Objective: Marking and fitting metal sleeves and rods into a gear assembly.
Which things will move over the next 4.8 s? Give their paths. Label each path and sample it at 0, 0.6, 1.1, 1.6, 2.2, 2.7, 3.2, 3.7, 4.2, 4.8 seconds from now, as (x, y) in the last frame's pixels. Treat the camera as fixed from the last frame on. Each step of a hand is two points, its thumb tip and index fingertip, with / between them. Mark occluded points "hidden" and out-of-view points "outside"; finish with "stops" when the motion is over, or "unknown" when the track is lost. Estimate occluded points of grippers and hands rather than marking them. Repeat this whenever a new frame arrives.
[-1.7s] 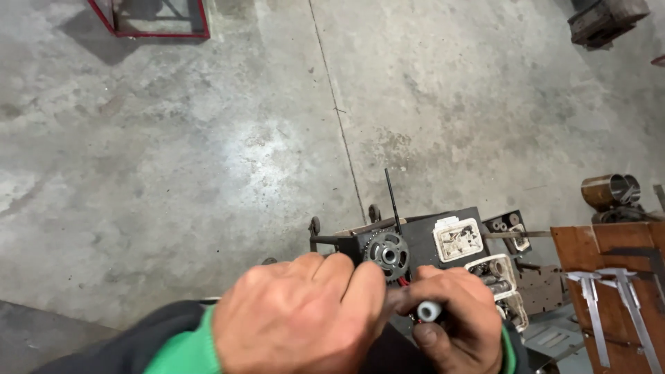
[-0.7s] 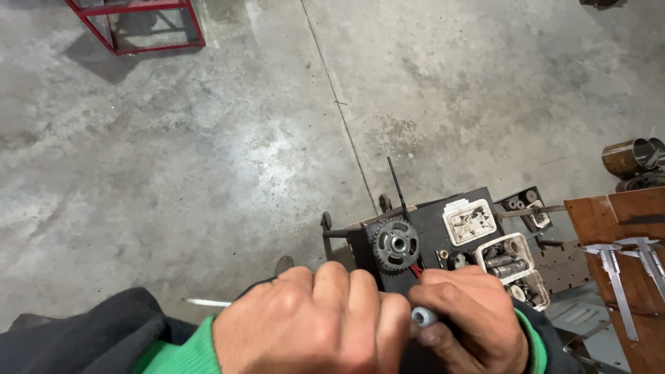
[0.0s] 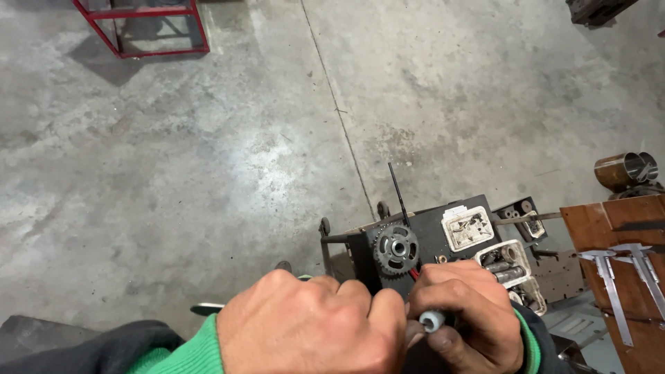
small grey sleeve: (431, 320) (428, 305) (418, 321) (417, 325) (415, 332) (418, 338) (418, 336) (418, 334) (419, 333) (420, 325)
flat metal knife: (208, 309) (201, 289) (210, 263) (215, 247) (214, 249) (205, 251) (215, 252) (227, 249) (224, 239) (207, 252)
left hand: (379, 311)/(350, 322) (379, 290)/(357, 307) (372, 290)/(350, 298) (390, 317)/(365, 307) (368, 327)/(357, 313) (370, 329)/(366, 312) (387, 318)/(356, 322) (382, 321)/(354, 326) (380, 343)/(346, 337) (371, 336)/(348, 327)
right hand: (431, 334)/(413, 314) (428, 324)/(413, 299) (428, 329)/(395, 311) (426, 326)/(401, 340) (421, 338)/(407, 341) (425, 336)/(416, 344) (419, 334)/(424, 353) (410, 334)/(432, 349) (417, 346)/(405, 347) (416, 346)/(408, 332)

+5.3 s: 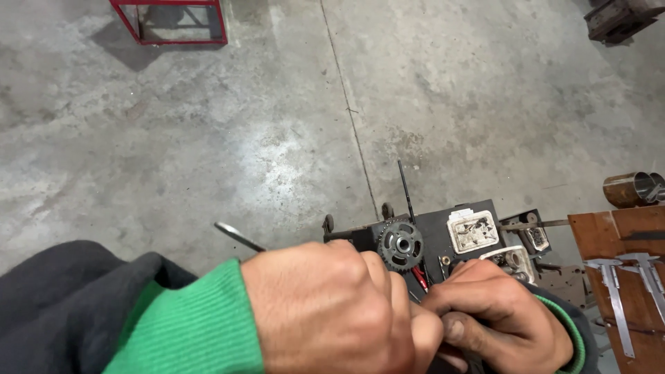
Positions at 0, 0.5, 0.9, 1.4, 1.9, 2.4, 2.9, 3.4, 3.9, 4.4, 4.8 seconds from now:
small grey sleeve: (438, 325) (443, 329) (443, 339) (452, 320) (456, 317) (440, 326) (443, 315) (446, 304) (458, 302) (456, 309) (445, 304)
flat metal knife: (239, 237) (240, 243) (238, 242) (235, 242) (232, 241) (226, 258) (224, 255) (222, 252) (219, 248) (223, 243) (427, 301)
left hand: (407, 310)/(380, 311) (398, 337)/(379, 327) (408, 348)/(382, 340) (404, 319)/(373, 311) (413, 301)/(390, 302) (390, 325)/(367, 315) (419, 345)/(387, 351) (405, 324)/(375, 317) (400, 287)/(379, 288) (416, 294)/(387, 293) (406, 322)/(368, 305)
right hand: (444, 329)/(433, 347) (433, 346)/(429, 327) (427, 349)/(437, 326) (435, 336)/(447, 307) (452, 332)/(433, 309) (427, 333)/(435, 310) (439, 344)/(443, 334) (447, 318)/(430, 291) (461, 309)/(434, 306) (456, 320)/(428, 295) (433, 311)/(424, 290)

